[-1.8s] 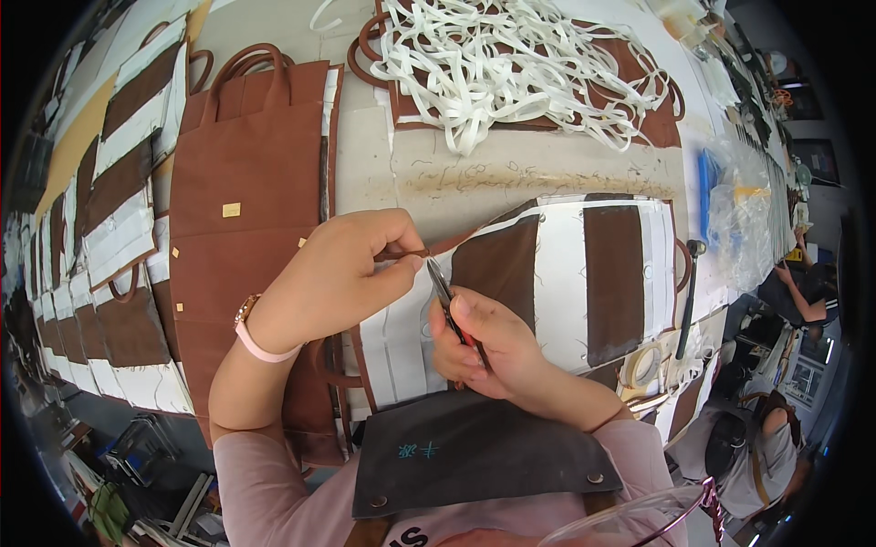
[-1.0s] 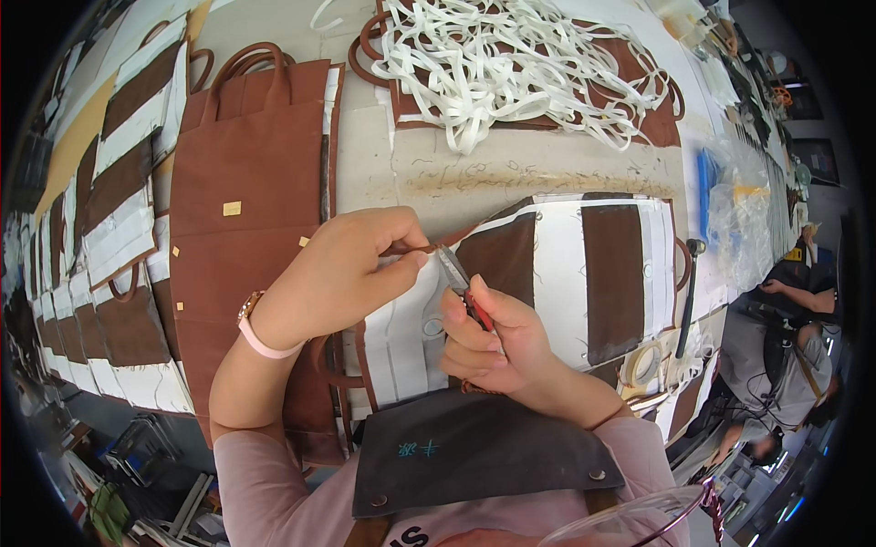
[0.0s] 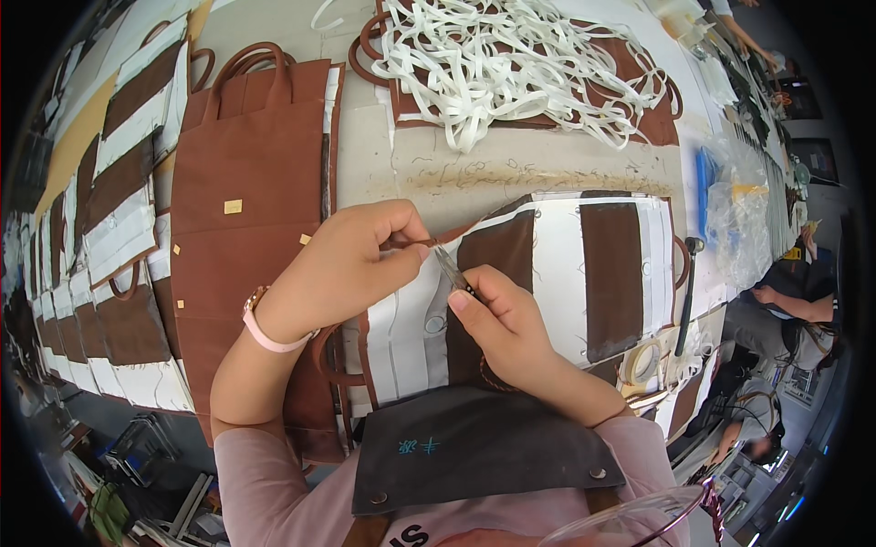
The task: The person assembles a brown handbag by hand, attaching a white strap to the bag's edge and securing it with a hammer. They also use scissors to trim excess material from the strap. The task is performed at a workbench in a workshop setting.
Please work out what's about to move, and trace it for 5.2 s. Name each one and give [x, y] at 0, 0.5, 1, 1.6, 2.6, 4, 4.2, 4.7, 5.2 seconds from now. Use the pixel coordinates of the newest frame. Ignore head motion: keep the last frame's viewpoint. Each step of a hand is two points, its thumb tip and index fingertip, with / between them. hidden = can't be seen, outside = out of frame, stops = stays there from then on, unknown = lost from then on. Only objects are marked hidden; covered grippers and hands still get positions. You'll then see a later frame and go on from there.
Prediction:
brown and white striped bag panel: [528, 291] [529, 292] [529, 293] [527, 292] [528, 292] [545, 288] [548, 290] [538, 291] [536, 287]
red-handled thread snips: [467, 287] [462, 286] [459, 287] [472, 275] [466, 278] [446, 262] [513, 265] hidden hidden
left hand: [419, 256]/[414, 256] [417, 260]/[413, 257] [418, 257]/[412, 256] [421, 252]/[415, 253] [420, 250]/[418, 250] [393, 239]/[386, 234] [387, 229]/[380, 221] [368, 224]/[368, 203] [417, 304]/[419, 243]
right hand: [450, 296]/[453, 304] [459, 286]/[451, 311] [464, 286]/[448, 315] [466, 273]/[454, 296] [464, 277]/[452, 306] [440, 260]/[438, 283] [528, 274]/[499, 277] [660, 340]/[685, 326] [419, 215]/[414, 205]

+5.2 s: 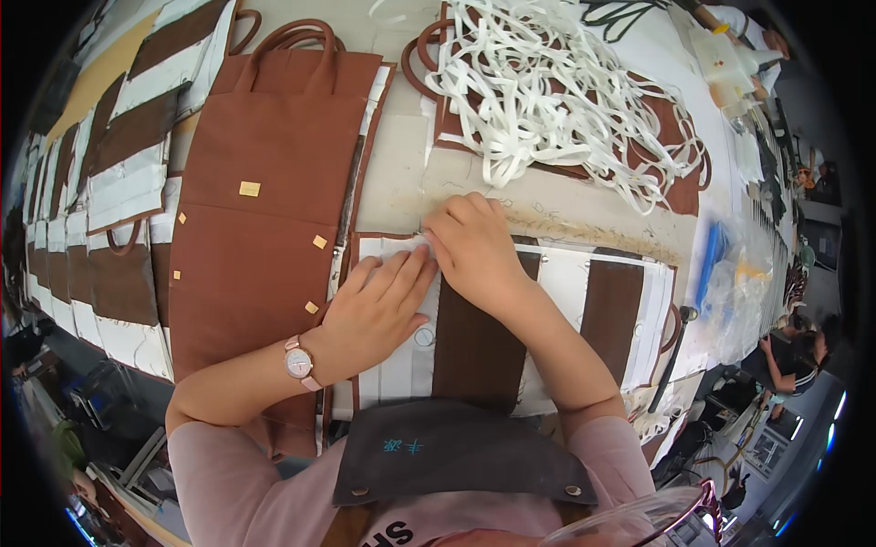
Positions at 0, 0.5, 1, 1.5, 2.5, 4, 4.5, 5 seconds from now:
brown and white striped bag panel: [534, 332] [525, 324] stops
left hand: [415, 321]/[431, 265] [410, 313]/[419, 263] [415, 311]/[413, 255] [407, 310]/[400, 252] [400, 294]/[396, 248] [377, 276]/[383, 245] [373, 275]/[390, 240] [369, 274]/[391, 242]
right hand: [437, 237]/[435, 226] [438, 247]/[427, 232] [432, 251]/[418, 236] [430, 247]/[412, 230] [423, 252]/[414, 234] [418, 268]/[406, 248] [426, 267]/[416, 242] [434, 267]/[427, 246]

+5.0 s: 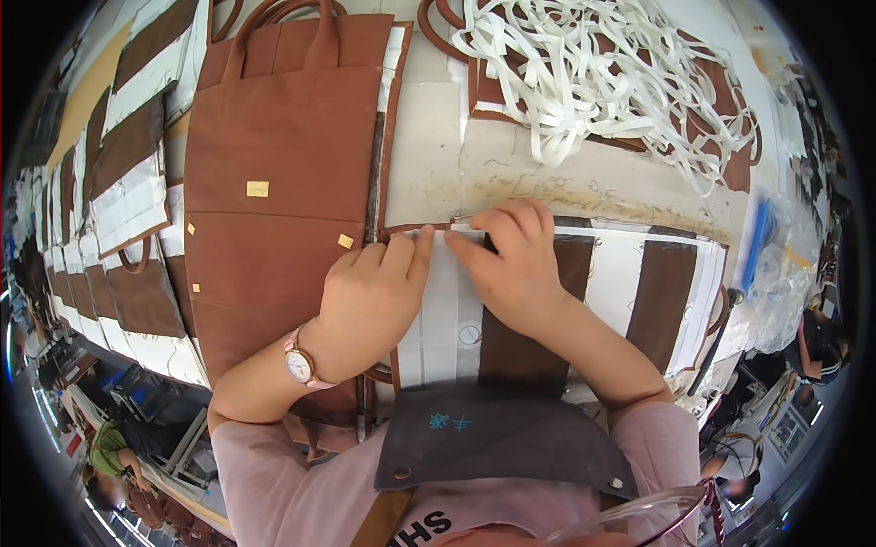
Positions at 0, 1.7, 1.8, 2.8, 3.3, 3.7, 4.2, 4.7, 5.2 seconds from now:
left hand: [404, 267]/[426, 230] [434, 271]/[455, 228] [433, 272]/[454, 229] [432, 276]/[447, 236] [451, 294]/[469, 243] [470, 285]/[473, 230] [472, 276]/[467, 230] [464, 274]/[459, 228] [498, 295]/[494, 240]
right hand: [476, 255]/[468, 233] [473, 230]/[465, 219] [473, 230]/[464, 219] [492, 231]/[492, 216] [500, 225]/[499, 219] [495, 242]/[487, 222] [507, 257]/[491, 238] [498, 254]/[476, 231] [530, 230]/[528, 221]

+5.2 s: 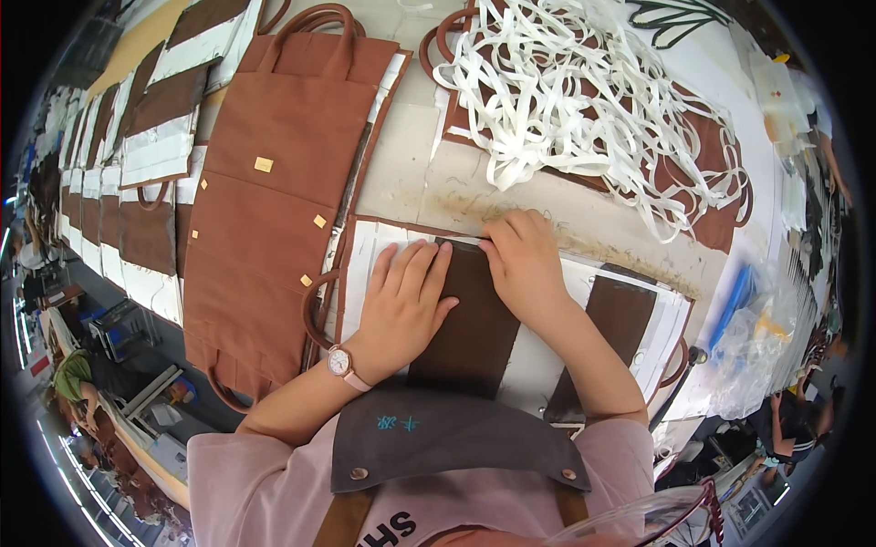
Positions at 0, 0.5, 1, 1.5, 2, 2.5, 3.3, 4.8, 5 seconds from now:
left hand: [448, 300]/[450, 248] [443, 295]/[448, 242] [431, 279]/[443, 239] [465, 306]/[471, 251] [470, 301]/[481, 251] [469, 289]/[485, 248] [460, 291]/[473, 249] [481, 288]/[509, 259] [481, 288]/[505, 255]
right hand: [487, 248]/[486, 238] [483, 264]/[467, 245] [473, 269]/[473, 256] [506, 255]/[513, 239] [499, 251]/[502, 237] [505, 259]/[500, 247] [504, 277]/[499, 263] [530, 281]/[526, 266] [528, 272]/[526, 256]

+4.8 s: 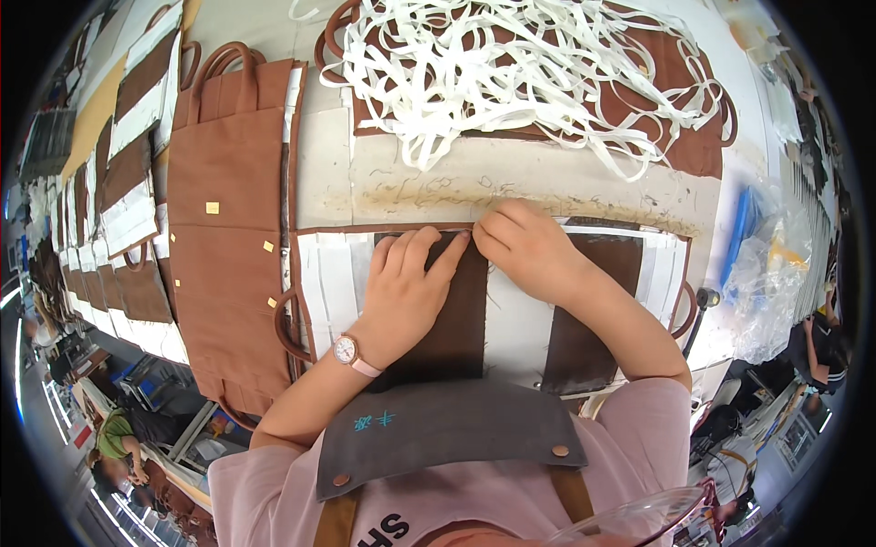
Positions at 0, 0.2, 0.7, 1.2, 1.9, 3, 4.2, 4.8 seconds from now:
brown and white striped bag panel: [512, 306] [512, 306] [513, 303] [513, 306] [513, 306] [472, 327] [460, 336] [463, 334]
left hand: [443, 271]/[461, 237] [444, 271]/[456, 232] [443, 266]/[458, 226] [467, 289]/[475, 239] [465, 271]/[480, 233] [237, 320]/[239, 301] [440, 292]/[442, 256] [476, 310]/[490, 270]
right hand: [492, 254]/[482, 239] [487, 244]/[478, 229] [486, 259]/[480, 248] [506, 231]/[491, 217] [503, 258]/[496, 245] [563, 261]/[567, 249] [485, 278]/[467, 263] [525, 262]/[524, 259]

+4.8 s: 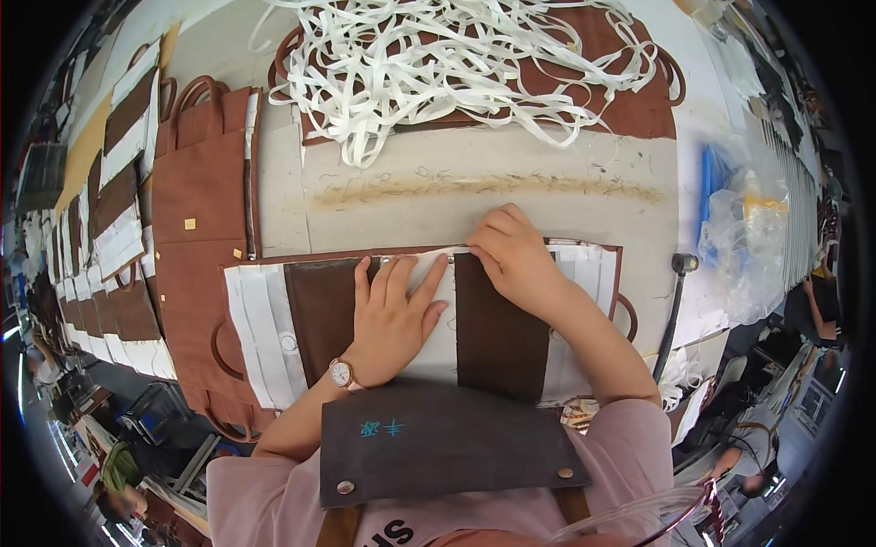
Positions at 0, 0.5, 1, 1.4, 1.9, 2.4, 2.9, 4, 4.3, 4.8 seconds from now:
left hand: [438, 303]/[444, 260] [436, 294]/[438, 253] [399, 280]/[392, 241] [448, 300]/[445, 255] [455, 289]/[457, 249] [467, 296]/[478, 259] [471, 299]/[483, 261] [467, 290]/[480, 260] [466, 292]/[478, 262] [456, 289]/[466, 255]
right hand: [478, 249]/[475, 244] [477, 273]/[464, 259] [472, 279]/[460, 264] [477, 257]/[466, 243] [486, 270]/[478, 253] [508, 252]/[505, 236] [512, 264]/[510, 248] [508, 256]/[512, 254] [510, 258]/[515, 256] [532, 260]/[534, 250]

